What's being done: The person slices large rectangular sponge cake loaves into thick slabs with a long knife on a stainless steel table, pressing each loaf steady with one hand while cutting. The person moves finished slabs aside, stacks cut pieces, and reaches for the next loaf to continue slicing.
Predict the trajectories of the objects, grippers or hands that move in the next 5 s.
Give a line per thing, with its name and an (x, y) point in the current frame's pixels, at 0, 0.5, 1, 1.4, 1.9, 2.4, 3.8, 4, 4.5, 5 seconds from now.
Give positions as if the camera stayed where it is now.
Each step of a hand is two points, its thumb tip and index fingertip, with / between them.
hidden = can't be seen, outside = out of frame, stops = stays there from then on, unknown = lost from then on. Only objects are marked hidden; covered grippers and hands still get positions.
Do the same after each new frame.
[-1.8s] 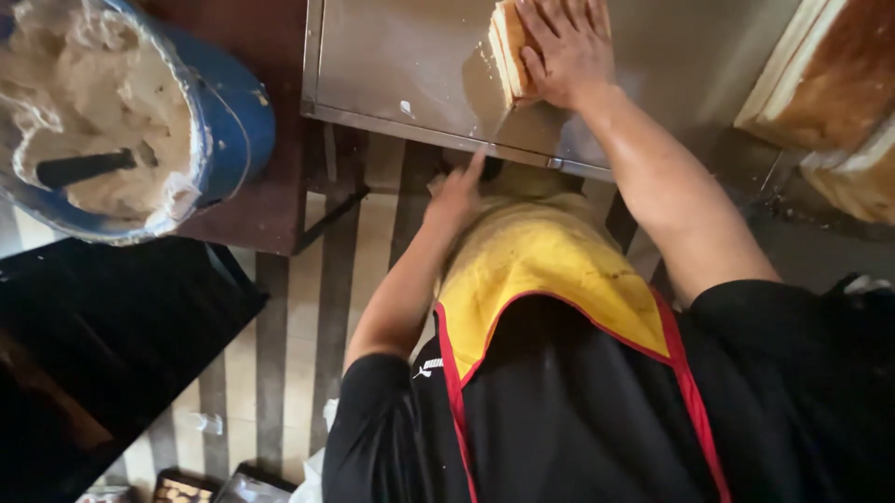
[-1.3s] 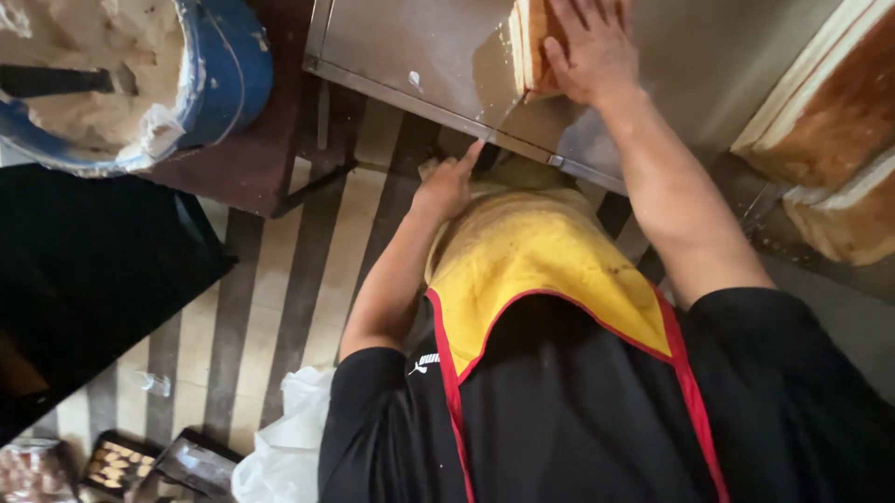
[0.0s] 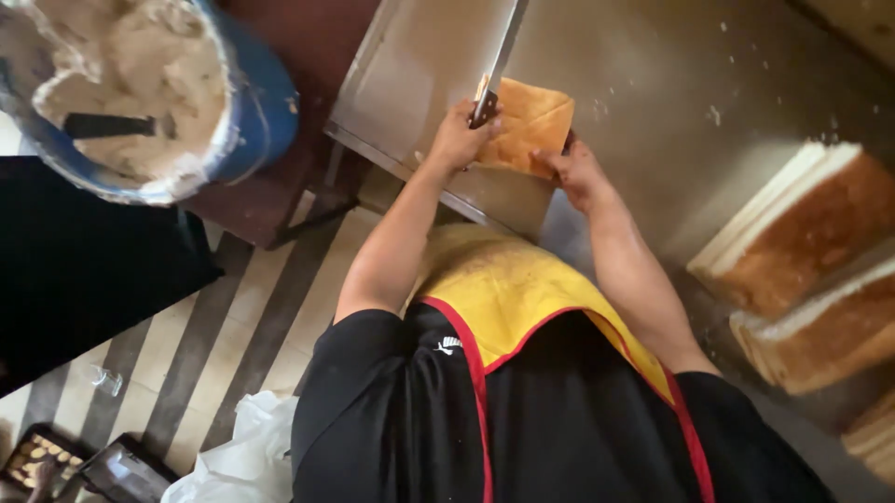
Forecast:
long serrated knife with dark handle: (503, 49) outside outside outside (420, 27) (454, 61) (461, 60) (485, 111) (421, 44) (464, 111)
square stack of sponge cake with diagonal cut: (524, 129) (424, 7) outside outside outside outside outside outside outside hidden
layered sponge cake slab: (797, 226) (797, 226) (797, 226) (797, 226) (797, 226) (797, 226) (797, 226) (797, 226) (723, 219) (492, 92)
left hand: (499, 124)/(496, 110) (416, 40)/(417, 15) outside outside (451, 127)/(451, 113) (481, 140)/(479, 132) (486, 195)/(486, 191) (491, 203)/(496, 205) (445, 201)/(449, 195) (434, 200)/(427, 176)
right hand: (533, 152)/(539, 126) (441, 40)/(449, 23) outside (464, 2)/outside (496, 144)/(500, 122) (650, 128)/(659, 115) (702, 274)/(683, 284) (766, 263)/(757, 275) (732, 206)/(727, 188) (525, 77)/(527, 52)

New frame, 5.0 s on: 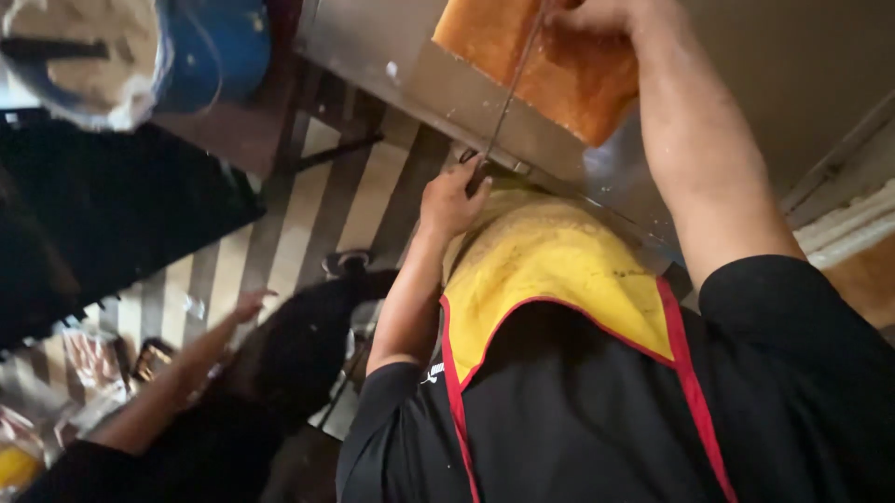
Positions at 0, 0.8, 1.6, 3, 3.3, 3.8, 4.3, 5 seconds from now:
long serrated knife with dark handle: (516, 78) (551, 74) (569, 54) (534, 94) (533, 103) (539, 92) (525, 102) (504, 104)
layered sponge cake slab: (545, 56) (570, 45) (578, 28) (575, 48) (577, 47) (575, 56) (510, 27) (510, 27)
square stack of sponge cake: hidden hidden hidden hidden hidden hidden (596, 79) (654, 77)
left hand: (489, 182)/(480, 156) (486, 186)/(493, 145) (504, 147)/(526, 98) (498, 155)/(524, 101) (471, 193)/(490, 151) (494, 155)/(518, 111) (451, 213)/(464, 182) (455, 194)/(453, 157)
right hand: (587, 24)/outside (628, 74)/(693, 33) (575, 48)/outside (547, 60)/(537, 11) (544, 63)/(541, 6) (546, 64)/(543, 7) (571, 57)/outside outside

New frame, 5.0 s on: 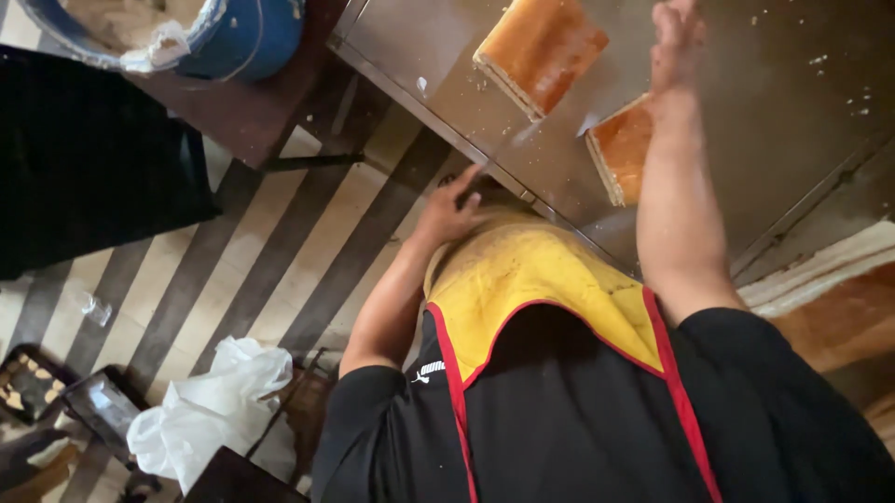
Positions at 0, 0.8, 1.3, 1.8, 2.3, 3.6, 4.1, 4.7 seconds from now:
long serrated knife with dark handle: (538, 123) (474, 17) (481, 2) outside stops
layered sponge cake slab: (541, 53) (526, 79) (517, 77) (514, 103) (505, 98) (521, 85) stops
single square sponge cake slice: hidden hidden (557, 102) (618, 191) (615, 199) (625, 180) (531, 79) hidden
left hand: (480, 201)/(484, 164) (439, 144)/(428, 106) (441, 99)/(427, 62) (523, 90)/(549, 56) (523, 81)/(540, 52) (513, 139)/(531, 116) (500, 77)/(494, 53) (506, 72)/(511, 66)
right hand: (653, 6)/outside (553, 77)/(604, 34) (577, 127)/(600, 76) (626, 206)/(645, 164) (620, 214)/(641, 172) (632, 195)/(654, 155) (566, 36)/(574, 26) (565, 64)/(554, 48)

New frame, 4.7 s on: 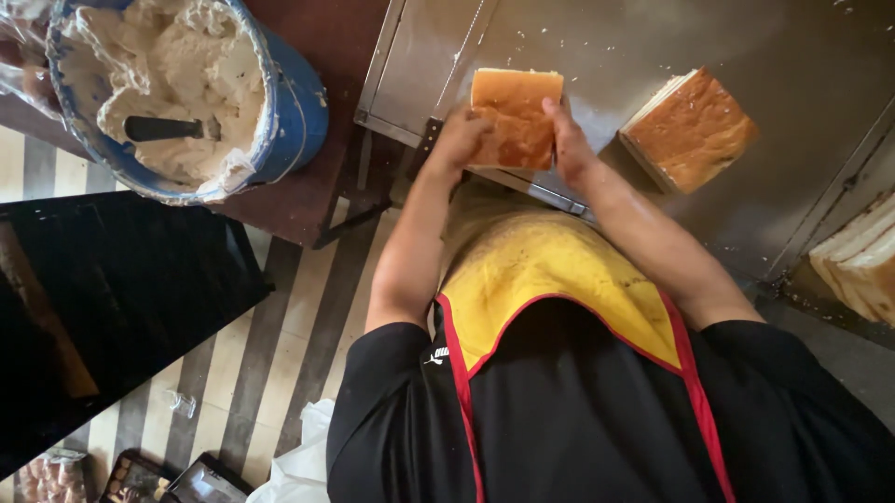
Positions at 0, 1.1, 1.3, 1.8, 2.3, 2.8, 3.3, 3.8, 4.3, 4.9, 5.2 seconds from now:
long serrated knife with dark handle: (459, 56) (463, 68) (470, 80) (521, 117) (516, 122) (529, 97) (519, 109) (515, 130) (514, 130) (488, 174) (499, 152)
layered sponge cake slab: (515, 120) (523, 119) (519, 123) (526, 114) (525, 103) (526, 94) (520, 95) (527, 100) (522, 96) (520, 99) (513, 99)
left hand: (496, 116)/(499, 108) (433, 166)/(426, 141) (442, 185)/(432, 171) (476, 220)/(468, 187) (463, 233)/(464, 198) (489, 187)/(497, 146) (474, 213)/(479, 174) (457, 241)/(465, 204) (487, 190)/(493, 145) (461, 242)/(465, 206) (479, 202)/(484, 162)
right hand: (546, 100)/(533, 86) (542, 147)/(541, 114) (548, 141)/(543, 90) (550, 104)/(582, 59) (541, 91)/(568, 41) (544, 87)/(564, 39) (540, 91)/(559, 44) (543, 89)/(560, 47) (532, 96)/(544, 48) (494, 130)/(482, 82) (489, 130)/(477, 80)

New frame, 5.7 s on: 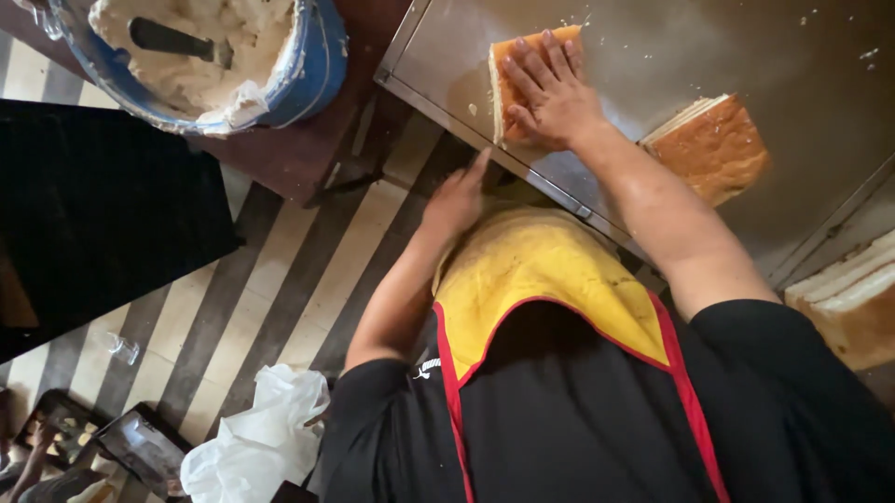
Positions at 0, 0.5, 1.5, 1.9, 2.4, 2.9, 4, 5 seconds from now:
long serrated knife with dark handle: (501, 140) (484, 164) (497, 149) (512, 127) (514, 127) (488, 164) (540, 116) (570, 47)
layered sponge cake slab: (537, 87) (533, 92) (522, 99) (521, 91) (516, 92) (515, 102) (561, 77) (542, 30)
left hand: (475, 189)/(486, 150) (444, 221)/(452, 189) (461, 203)/(470, 172) (475, 179)/(482, 151) (468, 177)/(485, 144) (437, 238)/(440, 213) (477, 198)/(485, 165) (508, 159)/(506, 126)
right hand: (508, 111)/(505, 58) (507, 112)/(504, 60) (506, 117)/(500, 65) (501, 115)/(495, 65) (500, 112)/(496, 62) (498, 115)/(490, 68) (584, 106)/(596, 90) (572, 68)/(577, 54)

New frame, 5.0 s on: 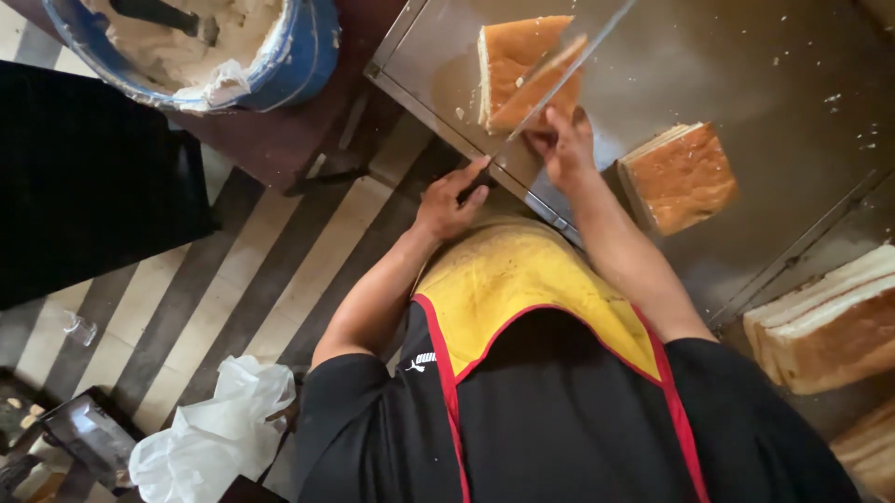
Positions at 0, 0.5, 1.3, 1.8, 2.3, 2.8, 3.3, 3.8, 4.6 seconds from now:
long serrated knife with dark handle: (554, 89) (606, 87) (602, 73) (602, 73) (602, 73) (602, 73) (545, 57) (529, 52) (543, 98)
layered sponge cake slab: (530, 74) (498, 74) (519, 110) (376, 19) outside outside stops
square stack of sponge cake: (678, 177) (678, 177) (678, 177) (678, 177) (678, 177) (678, 177) (611, 168) (608, 124) (575, 67)
left hand: (485, 191)/(486, 159) (526, 192)/(528, 148) (502, 92)/(455, 63) (376, 29)/(349, 21) (338, 7)/(297, 6) (424, 63)/(412, 35) (534, 137)/(536, 82) (465, 149)/(469, 120) (460, 161)/(480, 125)
right hand: (553, 112)/(559, 98) (572, 122)/(582, 103) (536, 138)/(547, 125) (419, 33)/(422, 12) (415, 24)/outside (720, 161)/(728, 168) (626, 194)/(627, 187) (615, 138)/(621, 117) (578, 81)/(623, 55)

